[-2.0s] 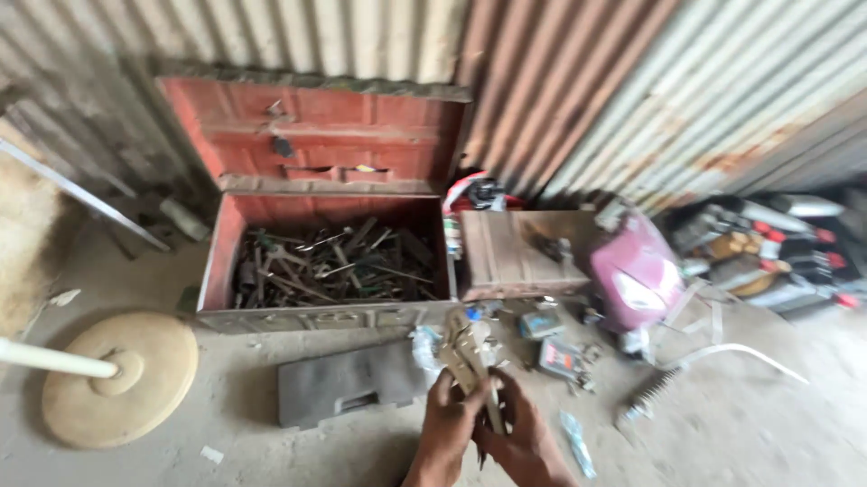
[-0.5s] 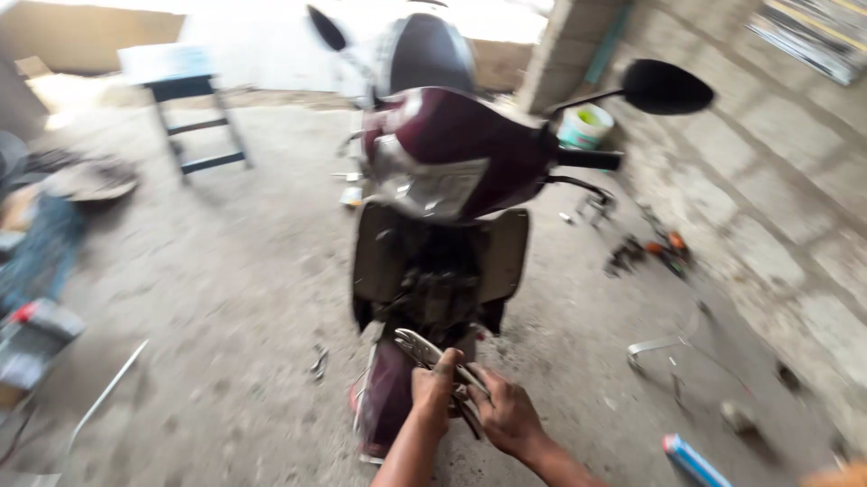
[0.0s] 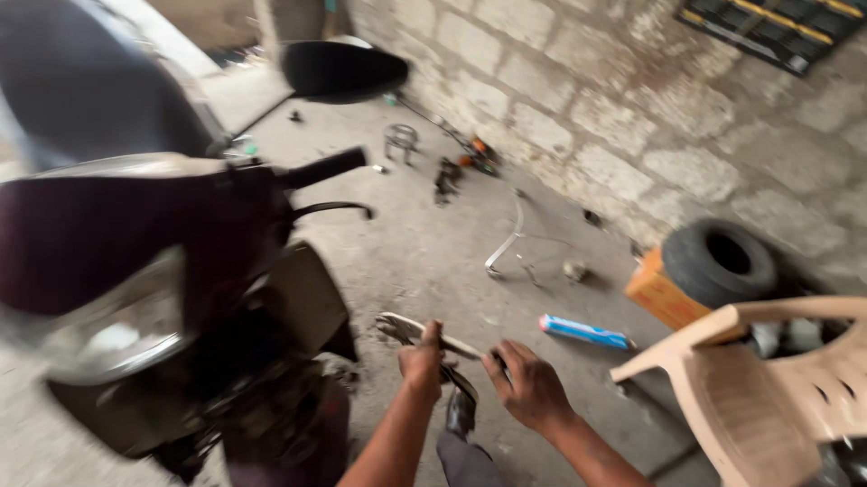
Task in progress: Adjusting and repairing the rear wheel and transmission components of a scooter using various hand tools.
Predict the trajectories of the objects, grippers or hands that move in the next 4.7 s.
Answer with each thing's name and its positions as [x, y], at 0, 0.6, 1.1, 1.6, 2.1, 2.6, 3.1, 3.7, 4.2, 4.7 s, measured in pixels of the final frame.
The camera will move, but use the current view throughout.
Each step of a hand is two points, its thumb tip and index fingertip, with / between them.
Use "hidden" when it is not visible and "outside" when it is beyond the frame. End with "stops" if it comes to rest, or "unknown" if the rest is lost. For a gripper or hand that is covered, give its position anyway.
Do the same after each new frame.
silver locking pliers: [427, 345] [492, 262] [419, 160] [369, 77] [329, 51] [271, 36] outside [234, 18] [273, 81] [303, 130]
left hand: [434, 322]/[441, 339] [489, 243]/[490, 259] [421, 146]/[424, 170] [369, 66]/[374, 88] [322, 42]/[335, 70] [260, 37]/[272, 75] [160, 0]/[186, 32] [233, 4]/[232, 28] unknown
right hand: [486, 357]/[501, 360] [545, 260]/[555, 269] [465, 159]/[477, 165] [410, 62]/[419, 79] [365, 23]/[374, 32] outside outside outside unknown

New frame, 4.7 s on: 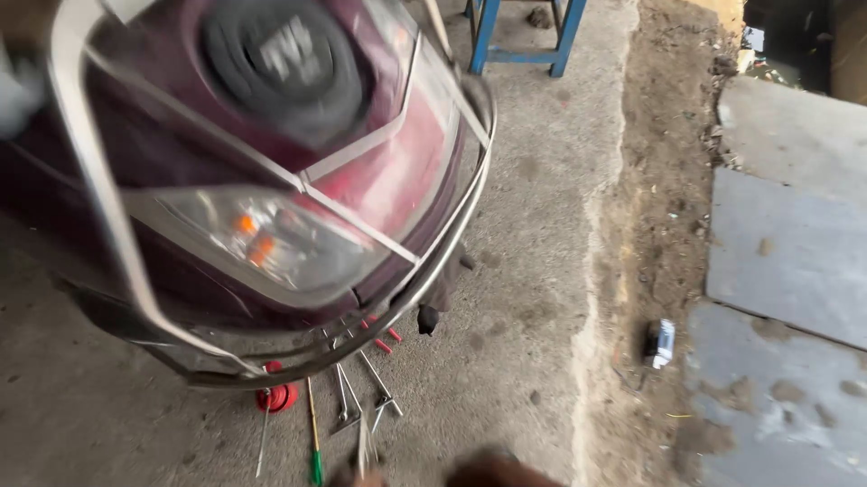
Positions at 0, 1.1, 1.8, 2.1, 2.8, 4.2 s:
silver locking pliers: [363, 453] [363, 327] [360, 331] [358, 331] [350, 327] [349, 318]
left hand: [348, 472]/[348, 480] [377, 316]/[379, 322] [370, 313]/[374, 316] [372, 326]/[376, 320] [358, 315]/[354, 299] [363, 308]/[361, 307]
right hand: [424, 476]/[444, 465] [362, 379]/[379, 349] [358, 380]/[385, 330] [358, 383]/[392, 332] [366, 364]/[367, 375] [369, 362]/[382, 362]

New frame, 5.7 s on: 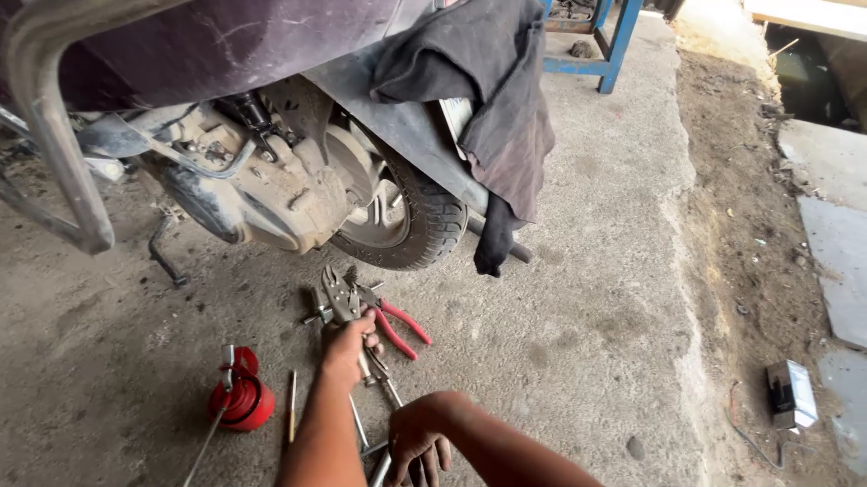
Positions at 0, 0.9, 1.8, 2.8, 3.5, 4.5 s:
silver locking pliers: [349, 318] [358, 316] [357, 306] [350, 308] [336, 315] [292, 310]
left hand: [375, 314]/[373, 312] [365, 300]/[372, 299] [358, 288]/[363, 292] [355, 291]/[356, 305] [286, 284]/[288, 301] [298, 228]/[307, 230]
right hand: outside [371, 386]/[381, 380] [380, 332]/[370, 352] [328, 352]/[332, 354] [336, 353]/[352, 333] [271, 350]/[303, 317]

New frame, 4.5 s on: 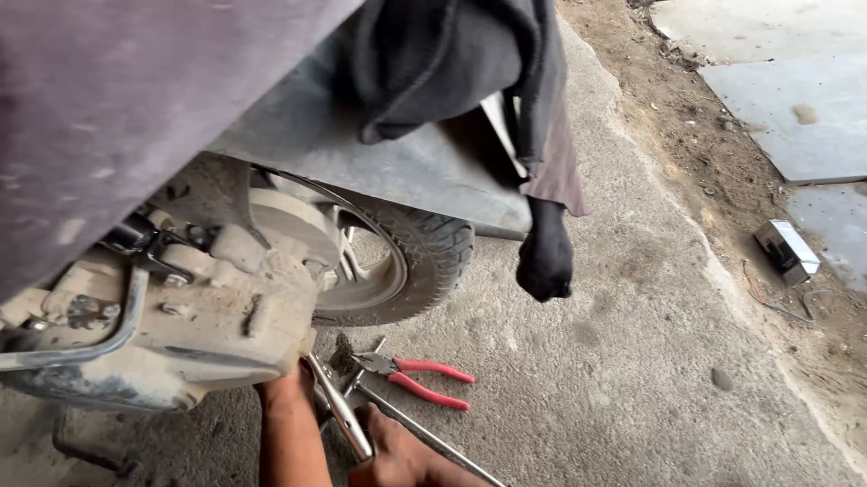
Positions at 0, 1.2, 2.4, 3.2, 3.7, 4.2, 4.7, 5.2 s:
silver locking pliers: [336, 403] [316, 405] [318, 411] [320, 397] [319, 388] [306, 401] [308, 392] [308, 391]
silver ring spanner: [408, 470] [408, 470] [408, 470] [408, 470] [408, 470] [408, 470] [405, 464] [387, 448]
left hand: [286, 309]/[294, 304] [304, 337]/[307, 331] [334, 390]/[338, 409] [337, 379]/[337, 407] [333, 377]/[324, 408] [339, 415]/[324, 421] [333, 412]/[328, 426] [341, 406]/[325, 409]
right hand: [355, 468]/[356, 405] [303, 434]/[325, 419] [320, 486]/outside [326, 471]/[357, 439] outside/[340, 432] [462, 410]/[472, 381] outside/[425, 471] [407, 465]/[404, 451]

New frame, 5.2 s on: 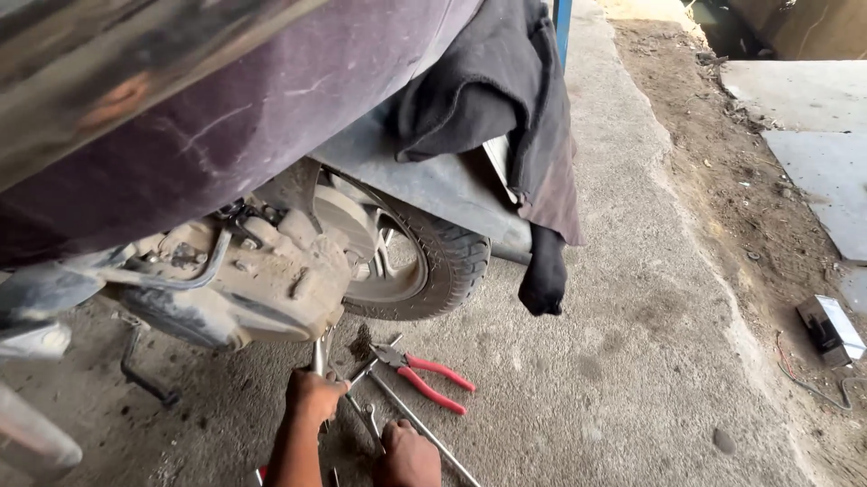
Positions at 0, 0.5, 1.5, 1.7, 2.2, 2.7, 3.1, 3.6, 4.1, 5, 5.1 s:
silver locking pliers: [320, 365] [319, 370] [321, 375] [322, 378] [318, 376] [311, 382] [312, 372] [312, 369] [304, 367] [275, 365] [278, 362]
silver ring spanner: [377, 430] [385, 411] [348, 378] [348, 355] [347, 363] [358, 374] [353, 379] [399, 461] outside outside outside
left hand: [345, 385]/[332, 385] [339, 390]/[333, 384] [344, 392]/[334, 401] [355, 387]/[336, 400] [336, 396]/[327, 399] [325, 403]/[323, 405] [326, 402]/[322, 401] [329, 360]/[331, 392] [331, 369]/[312, 390] [300, 383]/[278, 396] [301, 383]/[277, 396]
right hand: [390, 450]/[390, 438] [378, 380]/[380, 395] [364, 329]/[349, 346] [356, 318]/[347, 323] [354, 324]/[345, 335] [346, 346]/[350, 350] [354, 333]/[348, 352] [373, 433]/[397, 437] [356, 457]/[365, 459] [421, 438]/[423, 445] [422, 441]/[426, 447]

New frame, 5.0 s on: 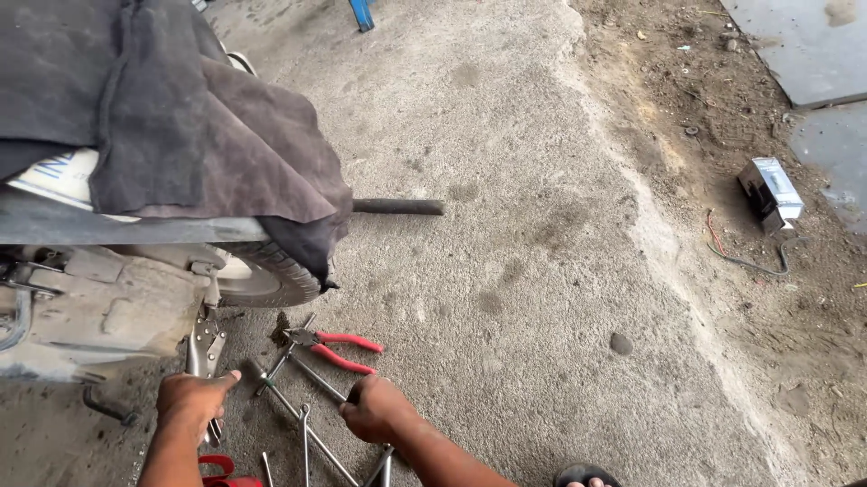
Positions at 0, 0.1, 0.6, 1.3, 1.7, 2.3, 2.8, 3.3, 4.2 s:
silver locking pliers: [203, 368] [204, 365] [234, 368] [245, 370] [234, 379] [266, 378] [276, 382] [319, 386] [330, 346]
left hand: [234, 378]/[215, 395] [234, 379]/[213, 395] [255, 361]/[257, 379] [269, 356]/[272, 372] [251, 366]/[269, 368] [283, 417]/[285, 381] [295, 419]/[301, 402] [298, 360]/[326, 390] [325, 347]/[329, 344]
right hand: [341, 408]/[352, 412] [342, 411]/[354, 413] [225, 442]/[252, 446] [227, 436]/[239, 444] [207, 472]/[272, 405] [310, 414]/[314, 422] [322, 422]/[307, 408] [284, 388]/[302, 411] [333, 384]/[334, 395]

